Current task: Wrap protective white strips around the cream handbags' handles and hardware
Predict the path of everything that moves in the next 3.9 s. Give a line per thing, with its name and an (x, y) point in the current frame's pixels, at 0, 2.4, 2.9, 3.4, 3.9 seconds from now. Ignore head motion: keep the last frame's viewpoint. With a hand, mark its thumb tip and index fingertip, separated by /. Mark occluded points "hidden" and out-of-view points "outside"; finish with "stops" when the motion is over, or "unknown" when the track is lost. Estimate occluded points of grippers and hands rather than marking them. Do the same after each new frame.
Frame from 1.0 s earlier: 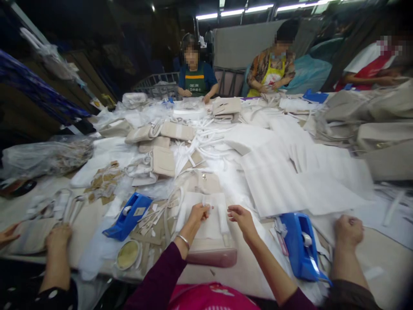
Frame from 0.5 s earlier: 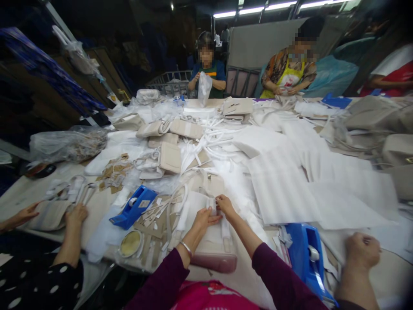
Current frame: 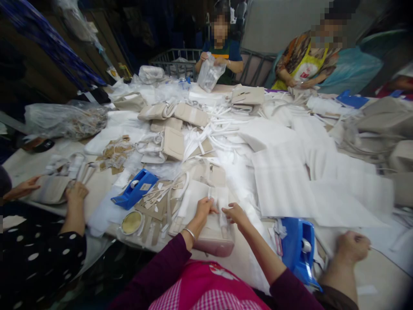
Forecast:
cream handbag with straps: (205, 214) hidden hidden (198, 228) (203, 219)
white protective strip: (214, 200) hidden hidden (211, 215) (217, 213)
flat cream strap piece: hidden hidden (156, 224) (172, 184) (232, 214)
right hand: (223, 209)/(227, 207) (160, 201)/(160, 204) (150, 222)/(152, 216) (177, 191)/(182, 192) (239, 214)/(243, 216)

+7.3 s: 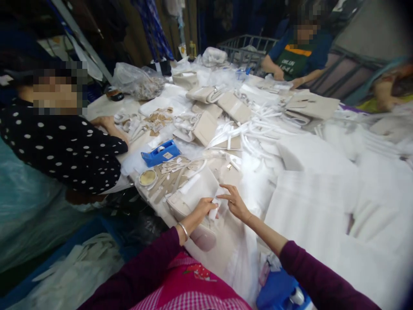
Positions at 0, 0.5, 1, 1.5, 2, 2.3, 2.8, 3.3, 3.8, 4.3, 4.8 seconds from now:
cream handbag with straps: (201, 202) (209, 198) (207, 201) (205, 201) (203, 202) (197, 204) stops
piece of clear tape: hidden hidden hidden outside (251, 305) (218, 211) (218, 200) (220, 200) (219, 198) hidden hidden
left hand: (219, 205)/(220, 207) (223, 206)/(221, 204) (223, 207)/(220, 202) (223, 207)/(219, 202) (221, 206)/(217, 203) (220, 205)/(216, 202) (220, 205)/(214, 201) (219, 200)/(215, 201) (220, 200)/(219, 201) (216, 201)/(217, 196) (211, 195)/(217, 192)
right hand: (231, 204)/(217, 197) (272, 245)/(268, 235) outside outside (251, 289)/(250, 304) (219, 210)/(220, 215) (221, 204)/(220, 207) (223, 206)/(223, 206) (221, 204)/(222, 198) (214, 199)/(219, 195) (215, 197)/(223, 195)

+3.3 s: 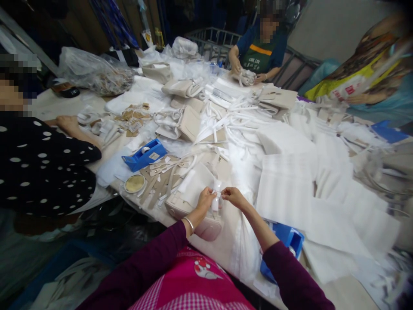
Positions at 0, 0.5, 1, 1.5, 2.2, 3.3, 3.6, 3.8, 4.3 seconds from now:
cream handbag with straps: (199, 198) (199, 197) (199, 202) (199, 200) (199, 196) (191, 201) (192, 196) (192, 192) (192, 189)
left hand: (219, 192)/(214, 193) (220, 191)/(218, 193) (216, 193)/(215, 188) (210, 189)/(215, 185) (184, 155)/(185, 153) (170, 105)/(173, 103) (176, 92)/(181, 92) (162, 104)/(168, 107) (167, 114)/(173, 109)
right hand: (223, 197)/(222, 196) (219, 195)/(220, 189) (214, 192)/(217, 187) (215, 190)/(219, 186) (214, 189)/(217, 187) (212, 163)/(210, 156) (202, 158)/(203, 159) (206, 156)/(204, 154) (204, 154)/(206, 145)

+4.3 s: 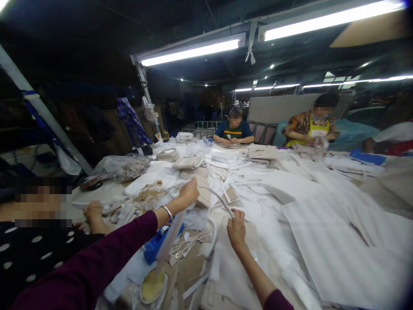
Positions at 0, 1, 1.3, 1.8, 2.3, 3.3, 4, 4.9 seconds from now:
cream handbag with straps: (234, 271) (238, 292) (241, 289) (241, 285) (241, 287) (243, 281) (239, 261) (238, 268)
left hand: (194, 191)/(198, 186) (227, 224)/(229, 227) (225, 225)/(228, 227) (222, 227)/(224, 228) (225, 234)/(228, 229) (241, 239)/(240, 232) (245, 232)/(251, 235) (232, 240)/(235, 241)
right hand: (230, 220)/(229, 210) (225, 234)/(224, 231) (224, 260)/(220, 262) (238, 261)/(234, 263) (232, 244)/(228, 242) (242, 245)/(243, 254) (240, 248)/(240, 257) (225, 257)/(226, 257)

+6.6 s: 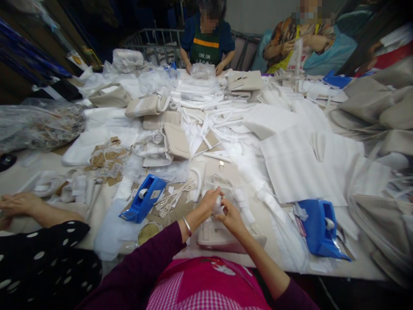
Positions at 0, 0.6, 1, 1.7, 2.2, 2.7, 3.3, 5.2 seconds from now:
cream handbag with straps: (227, 215) (224, 216) (223, 217) (226, 222) (225, 230) (224, 232) (225, 227) (227, 224)
white protective strip: hidden hidden (204, 213) (210, 211) (213, 217) (210, 218) (211, 214) (214, 215)
left hand: (222, 187)/(223, 195) (219, 188)/(219, 197) (213, 196)/(210, 192) (213, 204)/(214, 204) (216, 208)/(216, 208) (216, 220)/(217, 214) (214, 215)/(214, 216) (218, 216)/(216, 215)
right hand: (218, 214)/(218, 211) (214, 207)/(216, 210) (216, 207)/(219, 208) (216, 216)/(213, 213) (219, 207)/(219, 206) (213, 205)/(216, 207) (211, 203)/(213, 199) (163, 219)/(163, 222)

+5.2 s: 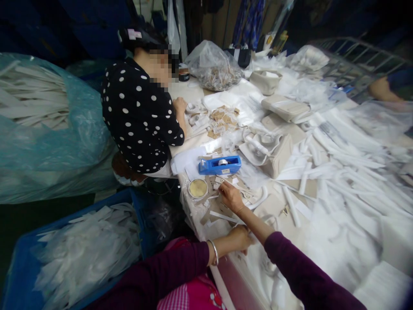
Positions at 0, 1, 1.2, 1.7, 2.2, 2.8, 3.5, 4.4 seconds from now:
cream handbag with straps: (258, 263) (262, 275) (261, 276) (254, 273) (256, 278) (261, 281) (255, 275) (257, 278)
white protective strip: (253, 239) (255, 240) (259, 238) (252, 234) (254, 236) (261, 237) (250, 226) (250, 235)
flat cream strap piece: (216, 195) (278, 260) (269, 263) (252, 244) hidden hidden hidden hidden
left hand: (256, 245)/(255, 242) (263, 246)/(258, 242) (264, 245)/(257, 241) (263, 241)/(251, 226) (265, 243)/(255, 237) (261, 245)/(255, 240) (261, 243)/(257, 238) (260, 241)/(253, 237)
right hand: (222, 191)/(220, 192) (284, 276)/(281, 282) (273, 277)/(273, 280) (253, 239)/(256, 243) (255, 239)/(259, 245) (268, 249)/(261, 250) (258, 231)/(255, 226) (259, 238)/(254, 240)

